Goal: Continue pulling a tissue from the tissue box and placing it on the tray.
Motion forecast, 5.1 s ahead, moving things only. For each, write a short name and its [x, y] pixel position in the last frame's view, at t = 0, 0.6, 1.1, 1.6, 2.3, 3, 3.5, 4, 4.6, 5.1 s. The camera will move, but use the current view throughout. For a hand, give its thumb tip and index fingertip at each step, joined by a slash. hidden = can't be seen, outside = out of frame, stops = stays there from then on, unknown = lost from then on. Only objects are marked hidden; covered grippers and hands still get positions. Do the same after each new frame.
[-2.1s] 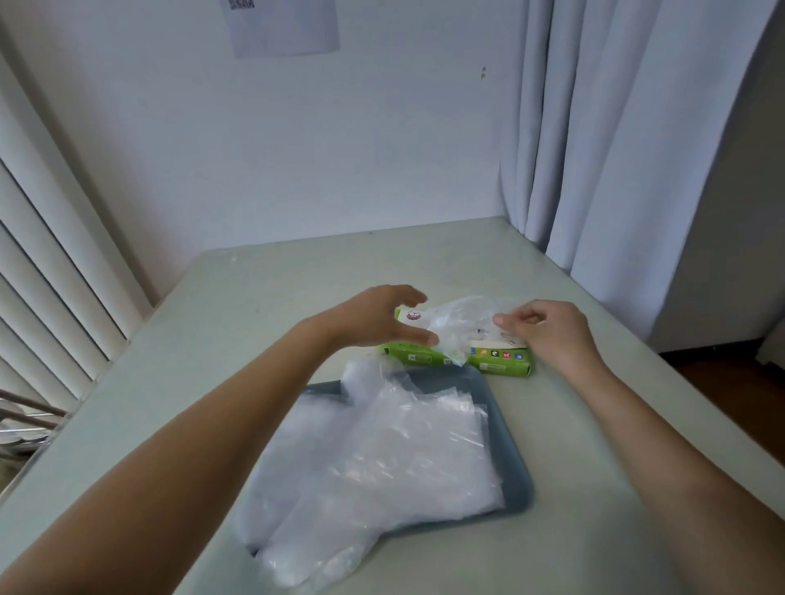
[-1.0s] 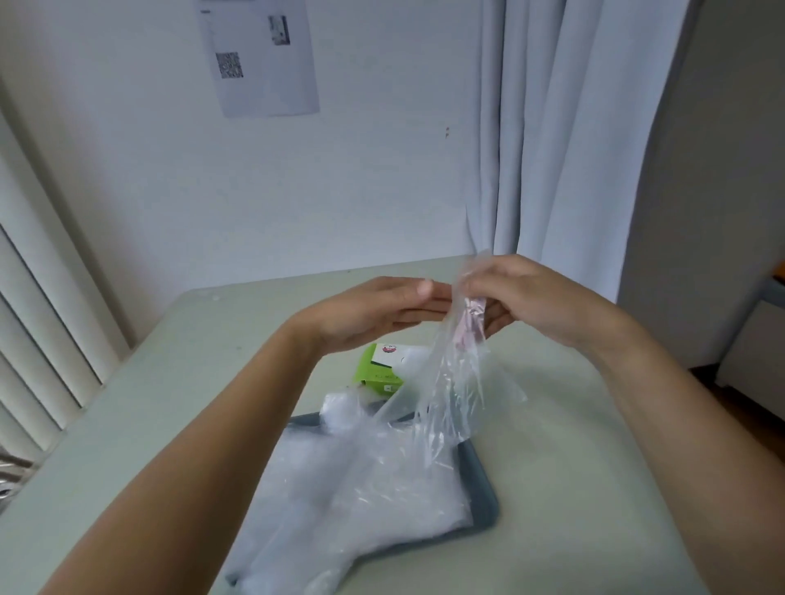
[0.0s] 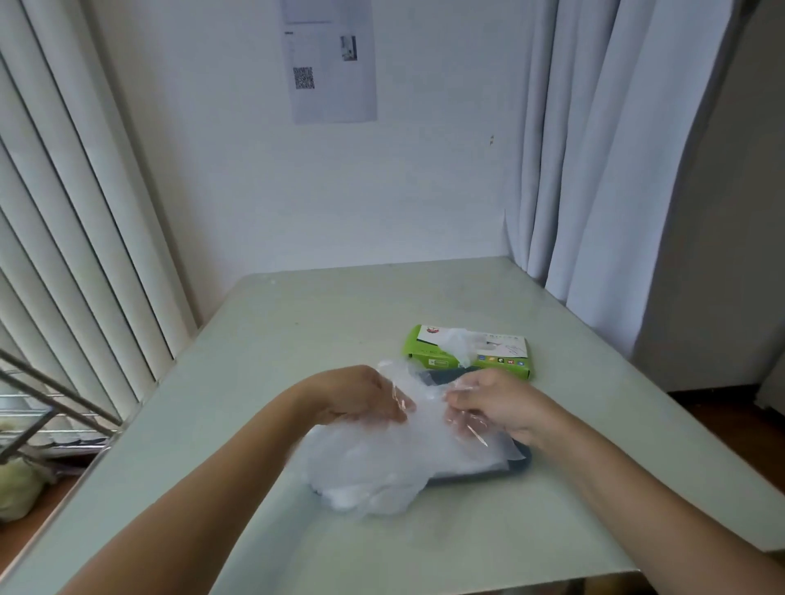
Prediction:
clear plastic glove: [405, 436] [402, 431] [410, 422] [415, 434] [419, 433] [423, 439] [414, 438] stops
left hand: [401, 419]/[411, 414] [372, 364]/[375, 331] [426, 445]/[432, 418] [429, 449]/[432, 422] [427, 449]/[432, 410] [434, 460]/[436, 400] [422, 465]/[434, 407] [422, 479]/[426, 398] [344, 486]/[350, 394] [372, 361]/[369, 342]
right hand: [444, 399]/[446, 405] [452, 414]/[427, 394] [443, 428]/[452, 402] [440, 406]/[451, 385] [414, 370]/[414, 351] [442, 397]/[450, 385] [429, 393]/[411, 366] [412, 387]/[394, 396] [441, 467]/[399, 384] [448, 342]/[461, 325]

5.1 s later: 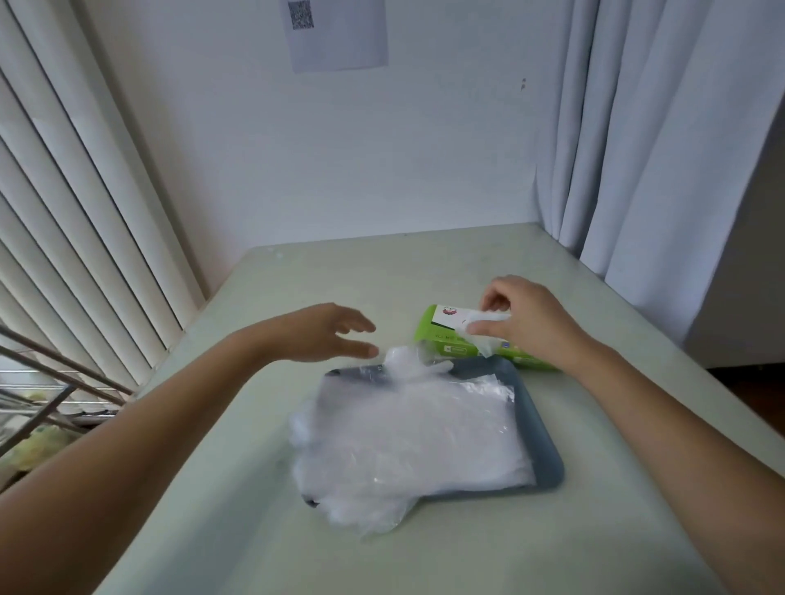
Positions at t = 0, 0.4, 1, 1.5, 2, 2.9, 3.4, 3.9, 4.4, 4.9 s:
clear plastic glove: [482, 328] [481, 327] [486, 311] [499, 307] [499, 297] [524, 276] [554, 303] [465, 359] [405, 429] [406, 433]
left hand: [377, 353]/[376, 329] [458, 358]/[461, 314] [487, 342]/[478, 328] [493, 338]/[481, 318] [478, 303]/[485, 296] [497, 332]/[489, 325] [520, 201]/[527, 234] [419, 319]/[428, 327] [372, 406]/[377, 414] [362, 430]/[363, 434]
right hand: [466, 330]/[482, 310] [481, 339]/[476, 318] [491, 299]/[491, 301] [513, 290]/[508, 280] [518, 282]/[518, 286] [553, 208]/[550, 213] [525, 185]/[528, 199] [530, 269]/[462, 335] [433, 383]/[444, 401] [477, 394]/[463, 391]

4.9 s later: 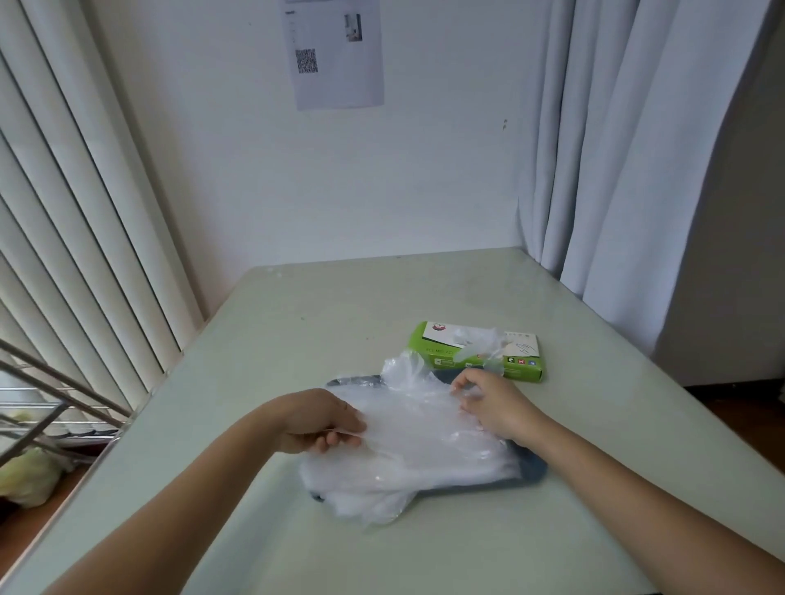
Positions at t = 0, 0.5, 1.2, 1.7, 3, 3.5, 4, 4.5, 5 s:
clear plastic glove: [478, 343] [478, 343] [478, 343] [478, 343] [524, 289] [537, 316] [457, 362] [406, 424] [384, 375]
left hand: [363, 432]/[364, 435] [416, 415]/[388, 395] [381, 496]/[408, 454] [330, 459]/[376, 454] [442, 352]/[467, 357] [538, 257]/[521, 277] [420, 323]/[431, 329] [365, 411]/[371, 410] [340, 337]/[351, 334]
right hand: [468, 399]/[455, 397] [460, 401]/[455, 391] [460, 399]/[451, 390] [460, 392]/[479, 380] [555, 222]/[542, 228] [499, 244]/[494, 258] [513, 267]/[444, 331] [448, 366]/[441, 379] [446, 311]/[426, 307]

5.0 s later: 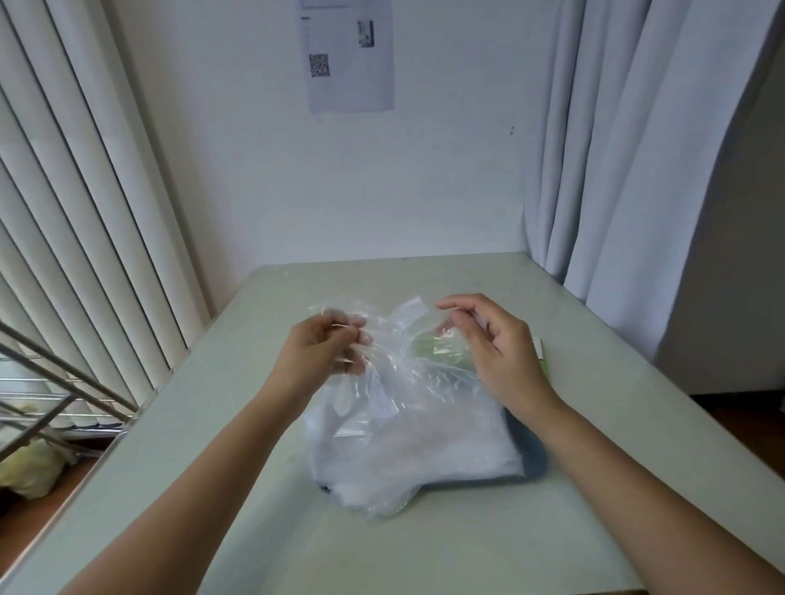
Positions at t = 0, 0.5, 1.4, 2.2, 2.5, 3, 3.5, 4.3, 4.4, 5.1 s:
clear plastic glove: [395, 368] [412, 430] [432, 428] [438, 425] [438, 425] [438, 425] [438, 425] hidden hidden hidden
clear plastic glove: [488, 331] [488, 331] [488, 331] [479, 338] [484, 324] [504, 312] [519, 349] [436, 380] [421, 405] [401, 433]
left hand: [350, 333]/[361, 330] [358, 409]/[360, 415] [446, 451]/[427, 394] [442, 339]/[439, 328] [457, 349]/[463, 340] [454, 340]/[452, 335] [529, 326]/[502, 327] [423, 334]/[409, 344] [406, 348]/[387, 354] [347, 402]/[342, 411]
right hand: [454, 310]/[436, 305] [462, 391]/[465, 388] [486, 386]/[485, 376] [477, 343]/[476, 342] [493, 319]/[493, 322] [539, 266]/[532, 272] [515, 275]/[509, 288] [485, 364]/[479, 365] [479, 367]/[476, 370] [463, 404]/[475, 417]

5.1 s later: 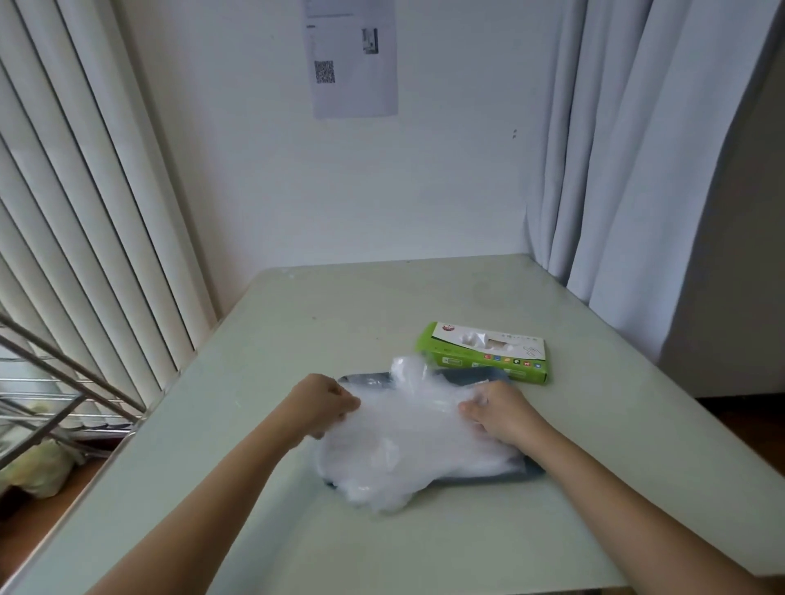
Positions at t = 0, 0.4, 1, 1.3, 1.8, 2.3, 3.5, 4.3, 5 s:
clear plastic glove: [405, 432] [420, 429] [416, 432] [406, 432] [424, 438] [438, 440] stops
clear plastic glove: [476, 339] [476, 339] [476, 339] [476, 339] [476, 339] [476, 339] [473, 339] [470, 339] [498, 323]
left hand: [352, 401]/[348, 409] [437, 424]/[416, 387] [368, 435]/[411, 399] [318, 414]/[379, 408] [458, 424]/[448, 384] [455, 442]/[434, 374] [458, 351]/[460, 336] [457, 329]/[456, 342] [485, 332]/[485, 329]
right hand: [466, 404]/[477, 415] [470, 406]/[479, 414] [477, 404]/[487, 415] [477, 401]/[486, 415] [477, 402]/[490, 416] [445, 437]/[443, 397] [477, 342]/[478, 342] [480, 350]/[476, 353] [502, 305]/[495, 309]

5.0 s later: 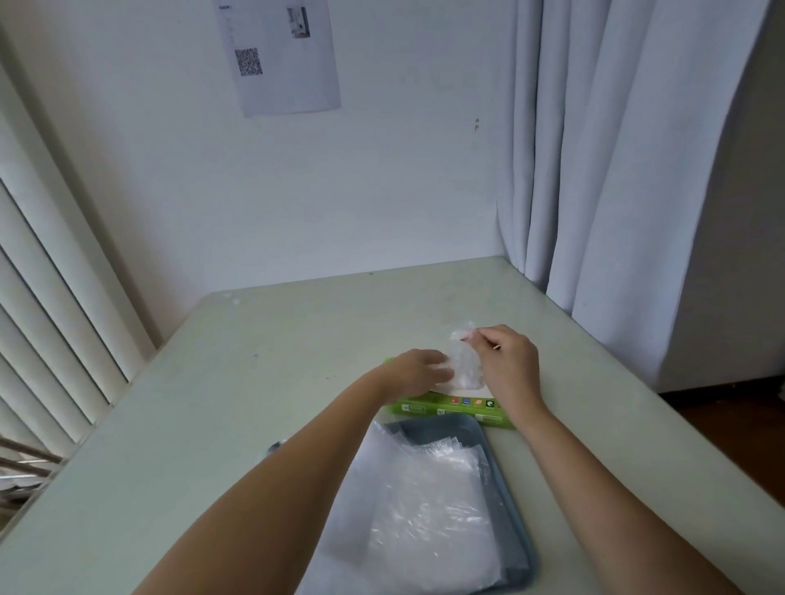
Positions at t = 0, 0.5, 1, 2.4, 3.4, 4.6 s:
clear plastic glove: [464, 358] [483, 313] [482, 429] [270, 581] [378, 525] [356, 534]
left hand: [450, 369]/[451, 362] [436, 369]/[442, 359] [487, 387]/[490, 386] [278, 395]/[276, 390] [369, 489]/[399, 461] [309, 496]/[303, 433]
right hand: [469, 334]/[460, 339] [529, 234]/[504, 243] [455, 301]/[455, 323] outside/[331, 456] [439, 466]/[424, 490] [435, 434]/[433, 403]

